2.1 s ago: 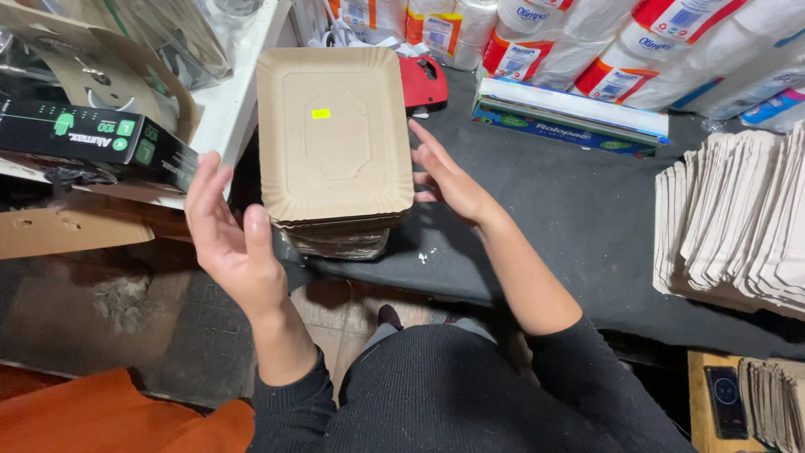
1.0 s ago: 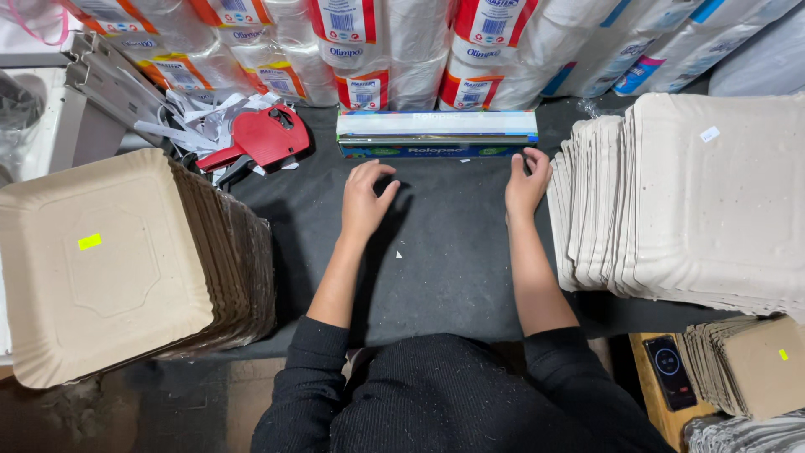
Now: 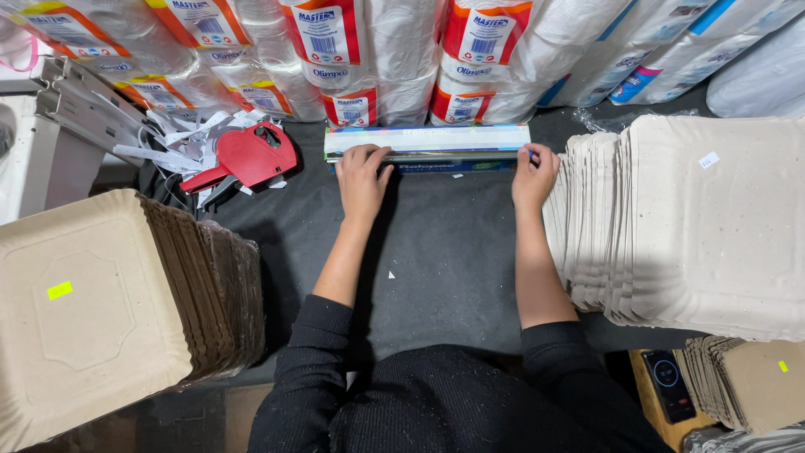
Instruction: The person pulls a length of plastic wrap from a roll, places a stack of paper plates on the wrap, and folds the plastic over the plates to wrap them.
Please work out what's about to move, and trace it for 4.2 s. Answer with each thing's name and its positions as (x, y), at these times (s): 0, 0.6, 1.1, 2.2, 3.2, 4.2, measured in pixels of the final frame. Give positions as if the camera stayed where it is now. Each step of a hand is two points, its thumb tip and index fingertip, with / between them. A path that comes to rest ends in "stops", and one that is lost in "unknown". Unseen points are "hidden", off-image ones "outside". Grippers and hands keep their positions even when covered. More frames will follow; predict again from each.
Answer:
left hand: (388, 167)/(388, 151) (369, 164)/(371, 160) (340, 143)/(342, 143) (327, 159)/(324, 162) (334, 151)/(331, 153) (325, 153)/(324, 154)
right hand: (523, 149)/(528, 148) (438, 173)/(442, 157) (394, 160)/(394, 155) (347, 157)/(349, 156) (338, 155)/(342, 154) (335, 150)/(341, 152)

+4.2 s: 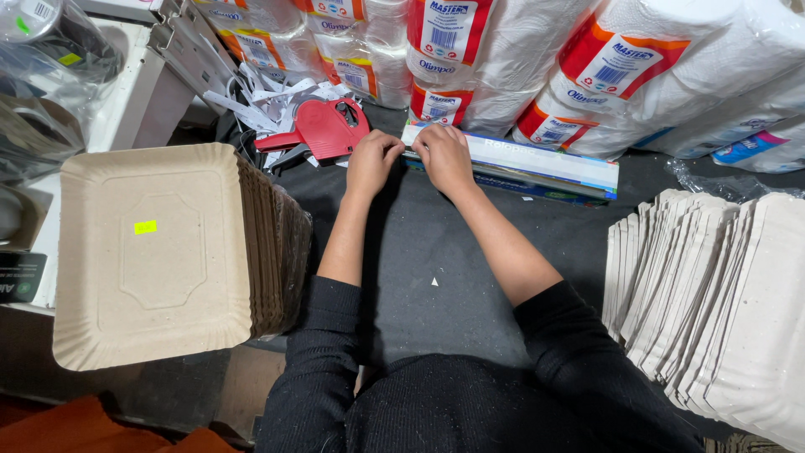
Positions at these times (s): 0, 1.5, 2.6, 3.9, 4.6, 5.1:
right hand: (414, 145)/(419, 148) (417, 150)/(421, 150) (416, 148)/(419, 151) (416, 139)/(424, 143) (430, 150)/(433, 148) (456, 154)/(459, 152)

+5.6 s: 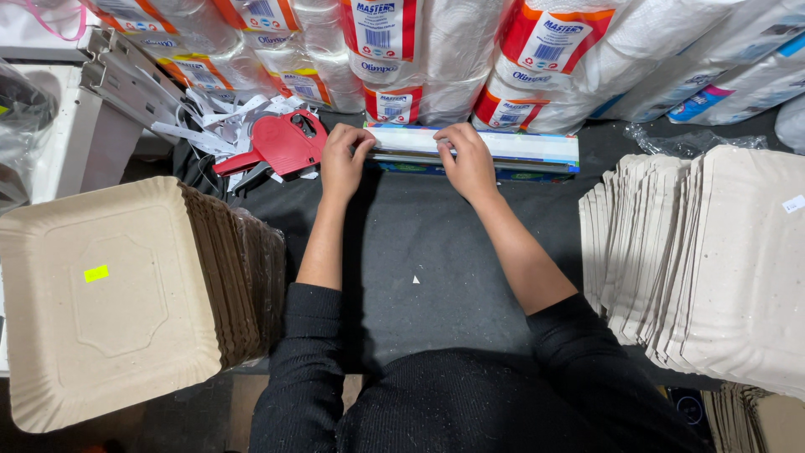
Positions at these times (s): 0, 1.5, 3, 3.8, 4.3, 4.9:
right hand: (440, 144)/(434, 139) (535, 149)/(536, 139) (568, 167)/(570, 170) (565, 170)/(572, 164) (577, 156)/(578, 158) (605, 144)/(600, 143)

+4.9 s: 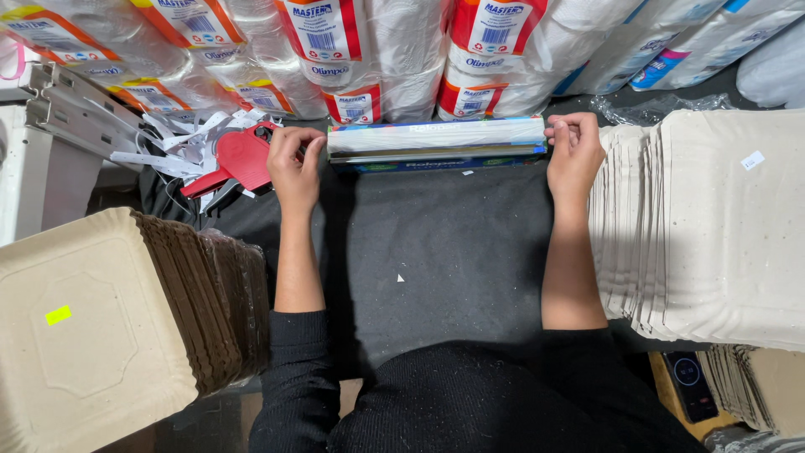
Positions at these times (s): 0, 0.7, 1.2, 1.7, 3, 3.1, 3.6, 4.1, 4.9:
clear plastic wrap sheet: (435, 138) (434, 129) (437, 137) (442, 156) (450, 342) (445, 357) (436, 388) (436, 410) (426, 276)
left hand: (325, 134)/(322, 134) (294, 113)/(297, 119) (267, 110)/(269, 112) (227, 115)/(231, 121) (170, 356)/(182, 350) (189, 380)/(196, 374) (236, 427)/(239, 427) (210, 438)/(216, 431) (98, 217)/(120, 243)
right hand: (564, 122)/(559, 122) (605, 94)/(599, 93) (646, 80)/(643, 78) (719, 91)/(706, 89) outside/(804, 298) (801, 348)/(780, 323) (709, 406)/(703, 389) (736, 401)/(731, 388) outside

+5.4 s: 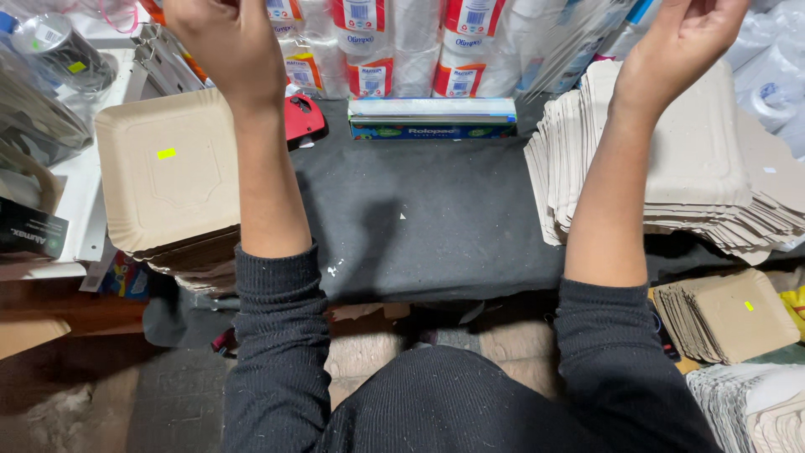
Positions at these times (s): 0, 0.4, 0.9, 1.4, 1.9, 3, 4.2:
clear plastic wrap sheet: (438, 53) (448, 32) (449, 29) (454, 124) (443, 207) (440, 231) (436, 230)
left hand: outside/(240, 21) outside outside (253, 141)/(244, 144) (289, 296)/(281, 291) (372, 374)/(367, 372) (370, 370)/(368, 368)

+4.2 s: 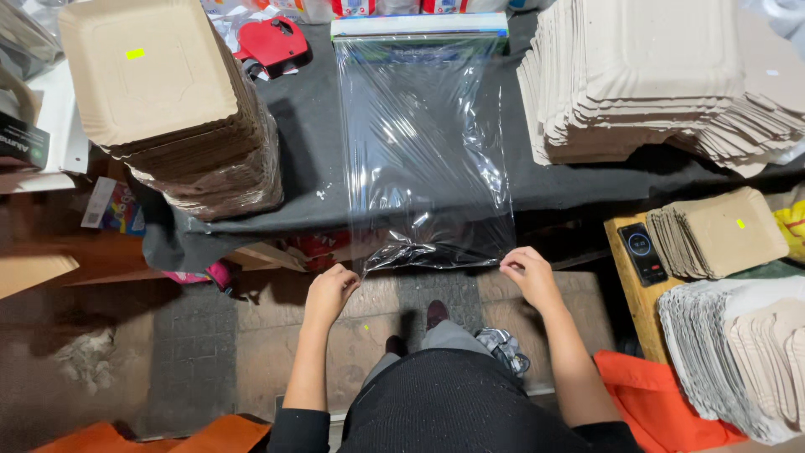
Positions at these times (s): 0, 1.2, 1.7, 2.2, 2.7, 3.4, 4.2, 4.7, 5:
clear plastic wrap sheet: (425, 157) (427, 157) (424, 156) (426, 155) (418, 138) stops
left hand: (359, 285)/(357, 284) (351, 277)/(350, 274) (344, 276)/(339, 273) (348, 278)/(340, 277) (353, 267)/(347, 264) (417, 166)/(415, 165) (492, 47)/(489, 47) (505, 28)/(505, 22) (506, 35)/(503, 34)
right hand: (500, 268)/(500, 265) (499, 264)/(499, 259) (494, 264)/(494, 257) (497, 265)/(497, 260) (507, 253)/(509, 247) (500, 172)/(500, 166) (509, 57)/(510, 50) (519, 32)/(516, 17) (513, 34)/(512, 22)

